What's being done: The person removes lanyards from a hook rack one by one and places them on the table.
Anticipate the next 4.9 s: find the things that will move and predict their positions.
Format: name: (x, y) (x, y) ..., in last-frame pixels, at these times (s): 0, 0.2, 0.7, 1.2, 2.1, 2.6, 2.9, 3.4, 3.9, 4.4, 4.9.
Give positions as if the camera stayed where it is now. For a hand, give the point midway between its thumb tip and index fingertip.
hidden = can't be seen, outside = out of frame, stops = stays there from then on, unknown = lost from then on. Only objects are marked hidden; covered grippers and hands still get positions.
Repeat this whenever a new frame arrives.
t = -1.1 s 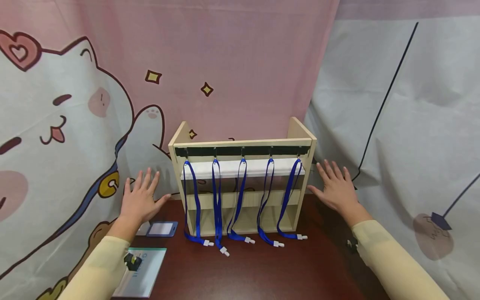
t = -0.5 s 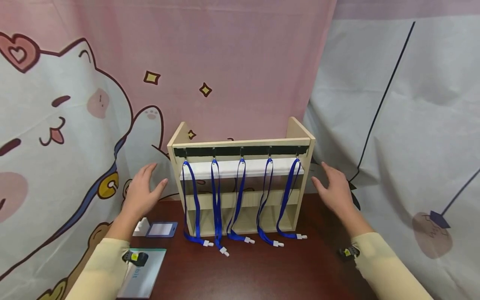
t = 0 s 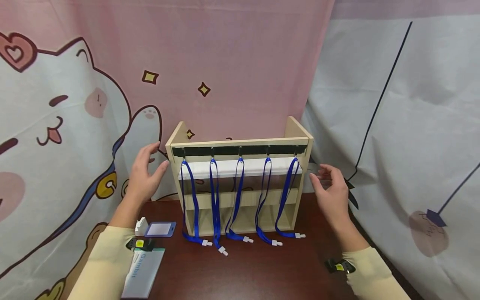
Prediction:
blue lanyard with white clip: (284, 197) (284, 197) (284, 196) (283, 197) (297, 194) (319, 183) (328, 178) (325, 161) (315, 153) (312, 157) (316, 177)
left hand: (169, 152) (172, 147) (181, 146) stops
right hand: (321, 171) (312, 173) (300, 172) (296, 171) (309, 163) (337, 145) (348, 136) (338, 122) (328, 121) (327, 130) (330, 143)

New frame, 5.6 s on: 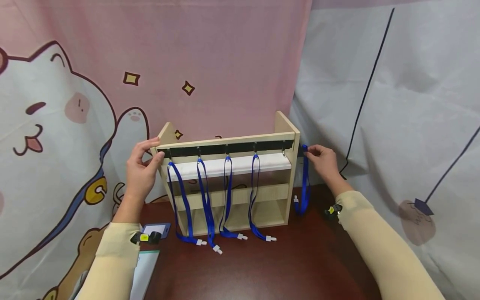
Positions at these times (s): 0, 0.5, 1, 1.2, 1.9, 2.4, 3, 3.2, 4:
blue lanyard with white clip: (305, 185) (301, 194) (298, 199) (297, 202) (298, 207) (299, 210) (298, 210) (298, 209) (303, 209)
right hand: (312, 152) (305, 163) (304, 173) (305, 178) (304, 196) (303, 203) (304, 203) (307, 197) (270, 189)

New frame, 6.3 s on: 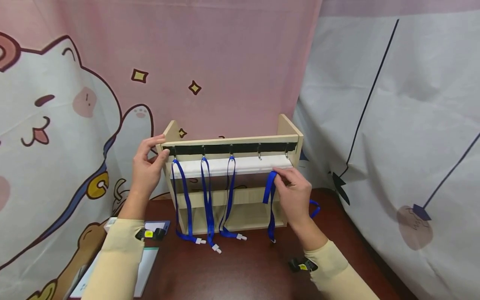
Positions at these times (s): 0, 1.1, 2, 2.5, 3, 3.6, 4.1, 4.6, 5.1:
blue lanyard with white clip: (271, 197) (330, 191) (338, 186) (335, 195) (334, 211) (332, 220) (331, 226) stops
right hand: (280, 171) (344, 158) (361, 157) (353, 170) (346, 185) (343, 195) (337, 203) (333, 211) (332, 215)

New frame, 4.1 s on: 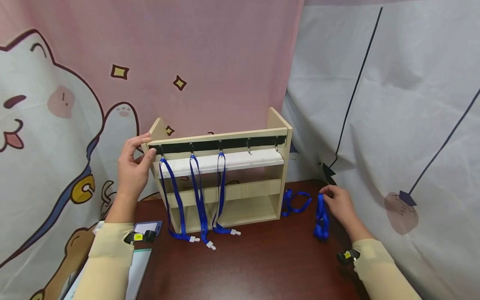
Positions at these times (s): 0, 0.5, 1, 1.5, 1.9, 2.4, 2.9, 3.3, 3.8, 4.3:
blue lanyard with white clip: (322, 219) (322, 221) (321, 222) (321, 222) (318, 230) stops
right hand: (328, 194) (324, 202) (323, 206) (324, 207) (321, 202) (304, 185) (247, 188) (228, 185) (222, 186) (223, 185)

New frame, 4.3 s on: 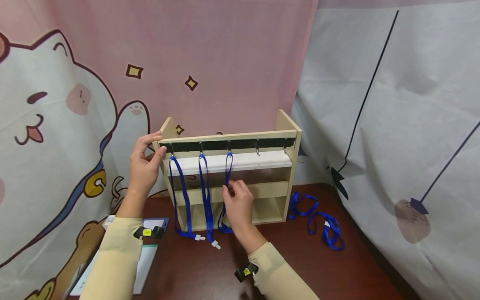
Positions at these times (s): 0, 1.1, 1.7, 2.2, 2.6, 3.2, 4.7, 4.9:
blue lanyard with white clip: (227, 190) (234, 193) (261, 191) (289, 186) (304, 183) (308, 190) (305, 232) (305, 236)
right hand: (230, 185) (237, 182) (268, 176) (297, 173) (312, 168) (315, 172) (305, 213) (305, 217)

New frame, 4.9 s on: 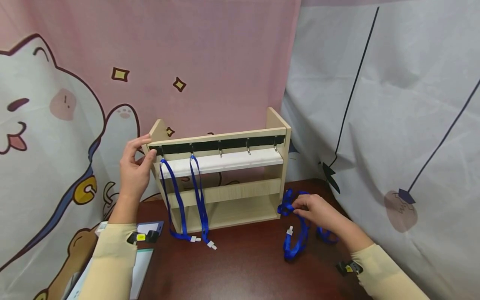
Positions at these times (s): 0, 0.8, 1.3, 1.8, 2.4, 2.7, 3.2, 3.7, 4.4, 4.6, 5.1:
blue lanyard with white clip: (298, 232) (291, 239) stops
right hand: (299, 213) (294, 226) (294, 232) (294, 232) (287, 223) (269, 211) (226, 195) (206, 190) (198, 189) stops

